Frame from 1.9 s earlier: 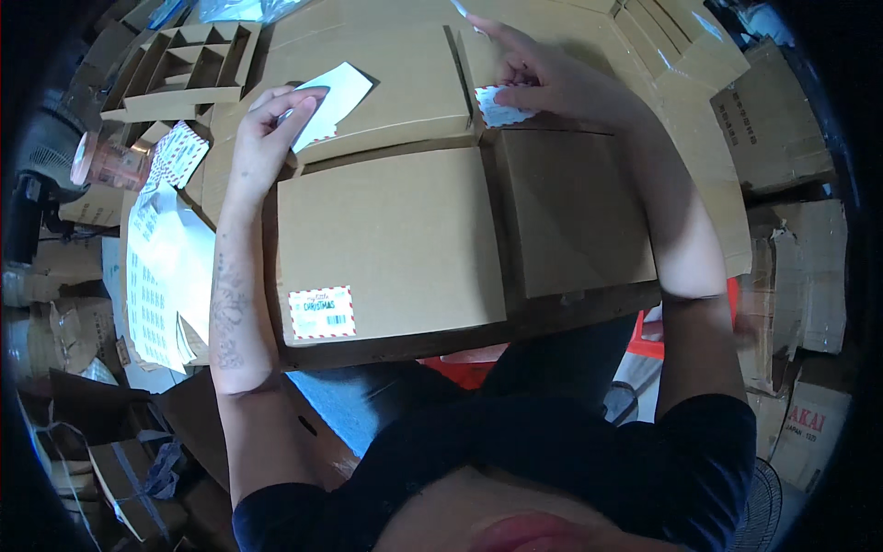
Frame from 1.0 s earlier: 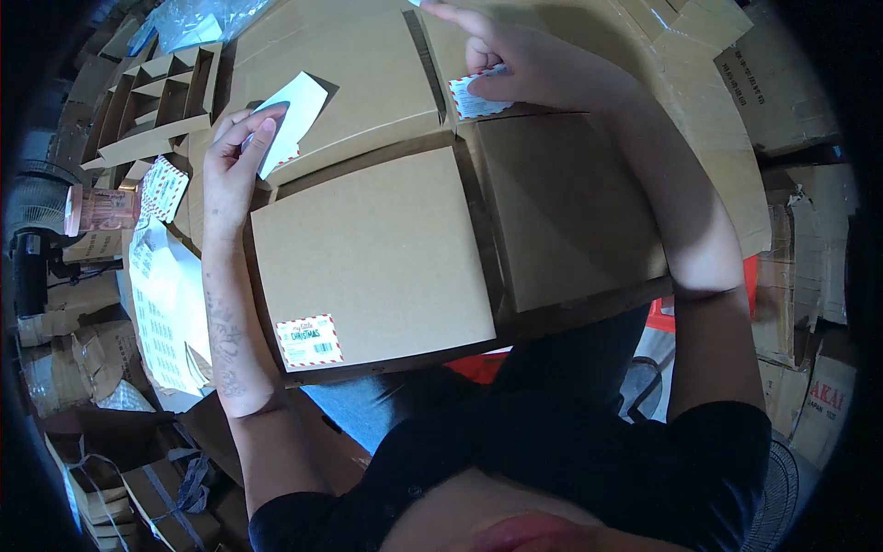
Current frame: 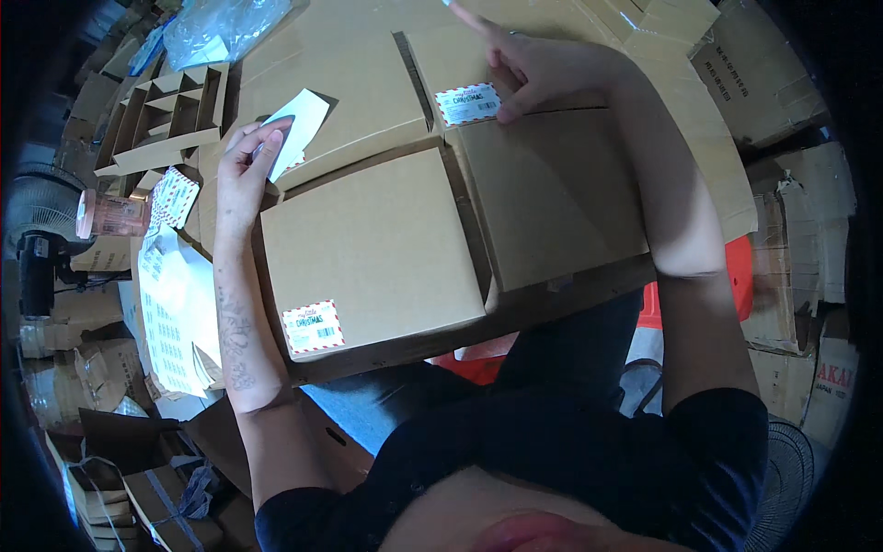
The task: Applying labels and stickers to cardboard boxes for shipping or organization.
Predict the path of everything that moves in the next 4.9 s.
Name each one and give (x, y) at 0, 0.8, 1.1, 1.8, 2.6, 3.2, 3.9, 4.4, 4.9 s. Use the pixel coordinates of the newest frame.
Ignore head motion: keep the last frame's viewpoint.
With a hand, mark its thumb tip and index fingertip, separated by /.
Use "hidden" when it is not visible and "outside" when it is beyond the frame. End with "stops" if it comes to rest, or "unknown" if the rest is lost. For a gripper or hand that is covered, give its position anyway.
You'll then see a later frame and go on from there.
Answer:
white sticker backing paper: (297, 130) (304, 125) (298, 125) (296, 125) (296, 127) (297, 119) (484, 413) hidden hidden
Christmas label sticker with striped border: (450, 10) (464, 5) (547, 216) (535, 260) (536, 259) (551, 243) stops
left hand: (278, 133)/(287, 123) (285, 129)/(294, 120) (279, 129)/(289, 119) (277, 129)/(286, 117) (280, 131)/(289, 117) (277, 129)/(285, 116) (462, 406)/(482, 399) (464, 313)/(467, 295) (429, 297)/(422, 273)
right hand: (500, 106)/(457, 3) (473, 28)/outside (534, 199)/(531, 171) (525, 248)/(540, 233) (523, 246)/(538, 234) (553, 199)/(567, 177) (488, 284)/(490, 231) (486, 286)/(488, 244) (483, 285)/(482, 246)

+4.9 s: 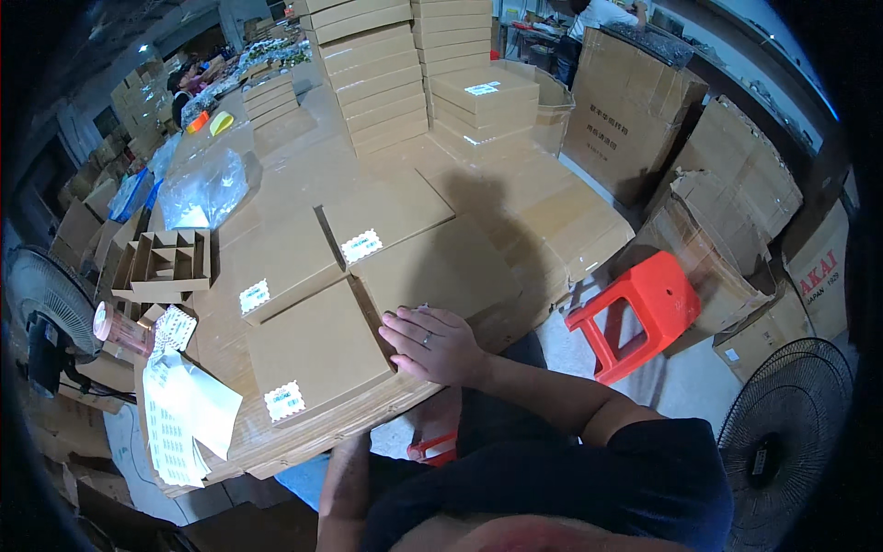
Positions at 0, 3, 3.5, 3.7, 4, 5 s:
left hand: (389, 408)/(380, 392) outside unknown
right hand: (400, 362)/(387, 331) (402, 362)/(388, 332) (403, 360)/(389, 331) (410, 358)/(393, 331) (371, 311)/(342, 293) (280, 292)/(275, 282)

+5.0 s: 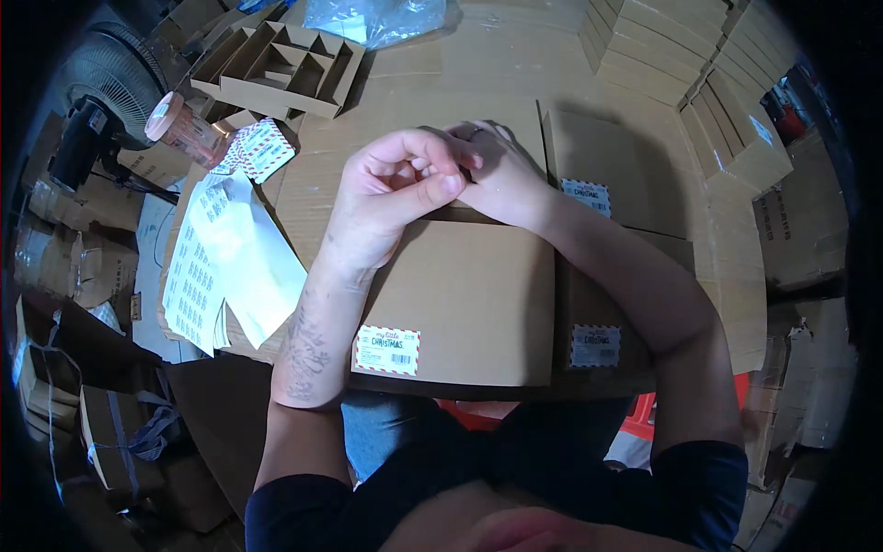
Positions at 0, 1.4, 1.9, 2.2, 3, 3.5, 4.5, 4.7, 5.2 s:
left hand: (459, 183)/(450, 169) (466, 174)/(451, 168) (375, 121)/(434, 132) (398, 154)/(395, 126) (417, 162)/(370, 163) (441, 168)/(397, 169) (405, 154)/(373, 152) (405, 157)/(375, 135) (400, 198)/(371, 132)
right hand: (434, 178)/(434, 161) (435, 179)/(431, 161) (450, 135)/(441, 128) (461, 129)/(451, 122) (444, 152)/(452, 142) (454, 154)/(473, 150) (453, 146)/(443, 146) (445, 152)/(443, 144) (444, 186)/(443, 180)

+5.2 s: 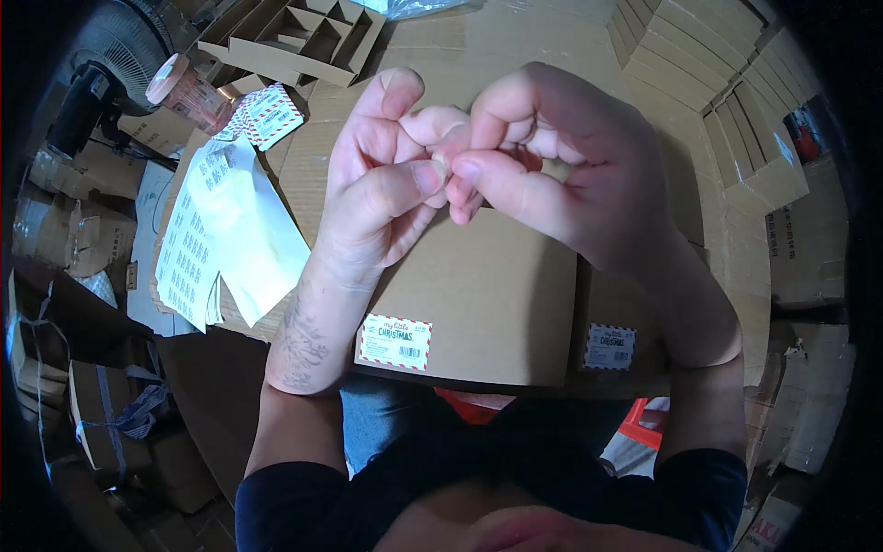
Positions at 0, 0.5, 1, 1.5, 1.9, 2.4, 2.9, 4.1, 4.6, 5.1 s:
left hand: (429, 172)/(400, 95) (432, 160)/(404, 107) (426, 183)/(387, 135) (431, 147)/(383, 134) (439, 129)/(395, 136) (450, 118)/(405, 139) (461, 129)/(422, 148) (460, 148)/(458, 123) stops
right hand: (481, 163)/(482, 155) (490, 159)/(492, 154) (485, 171)/(492, 165) (489, 154)/(483, 134) (507, 155)/(499, 142) (503, 150)/(490, 138) (519, 160)/(512, 152) (514, 135)/(487, 143) stops

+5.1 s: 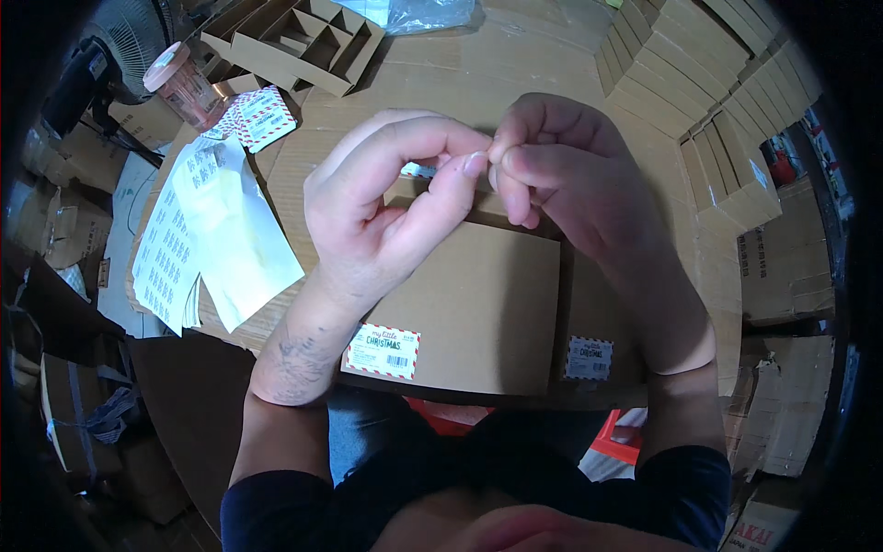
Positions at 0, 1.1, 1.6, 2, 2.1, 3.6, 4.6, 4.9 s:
left hand: (470, 164)/(467, 144) (397, 207)/(372, 172) (453, 191)/(377, 168) (455, 186)/(374, 170) (453, 184)/(372, 171) (418, 198)/(395, 143) (433, 227)/(404, 151) (433, 221)/(398, 144)
right hand: (522, 157)/(496, 156) (502, 226)/(497, 198) (503, 196)/(495, 169) (511, 187)/(497, 165) (510, 184)/(495, 164) (493, 204)/(491, 205) (496, 208)/(485, 209) (490, 207)/(480, 199)

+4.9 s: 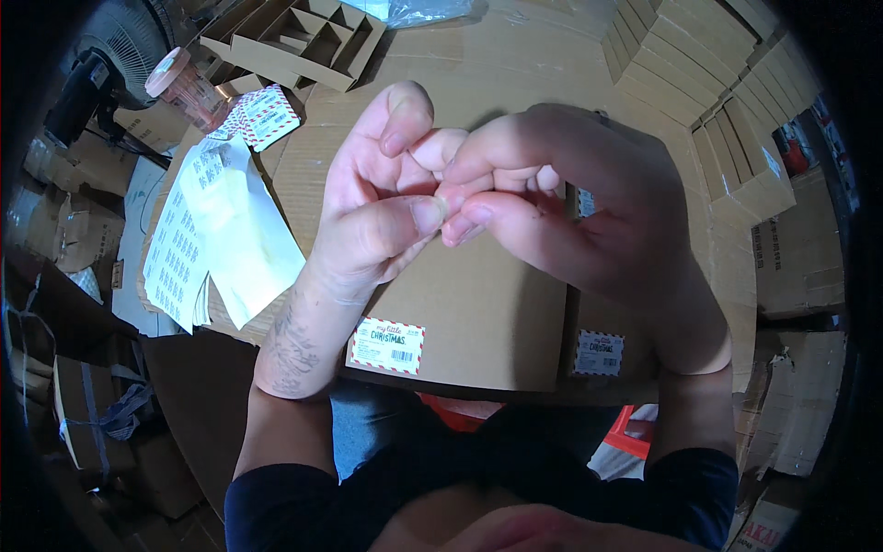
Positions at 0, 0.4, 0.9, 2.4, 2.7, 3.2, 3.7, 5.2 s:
left hand: (425, 215)/(387, 138) (431, 209)/(399, 137) (392, 136)/(415, 122) (481, 172)/(458, 156) (456, 162)/(417, 147) (423, 144)/(401, 120) (400, 211)/(405, 115) (480, 176)/(462, 141)
right hand: (484, 199)/(473, 191) (494, 191)/(477, 184) (519, 154)/(491, 130) (525, 145)/(516, 141) (512, 140)/(493, 129) (502, 137)/(486, 127) (511, 163)/(493, 112) (499, 150)/(499, 135)

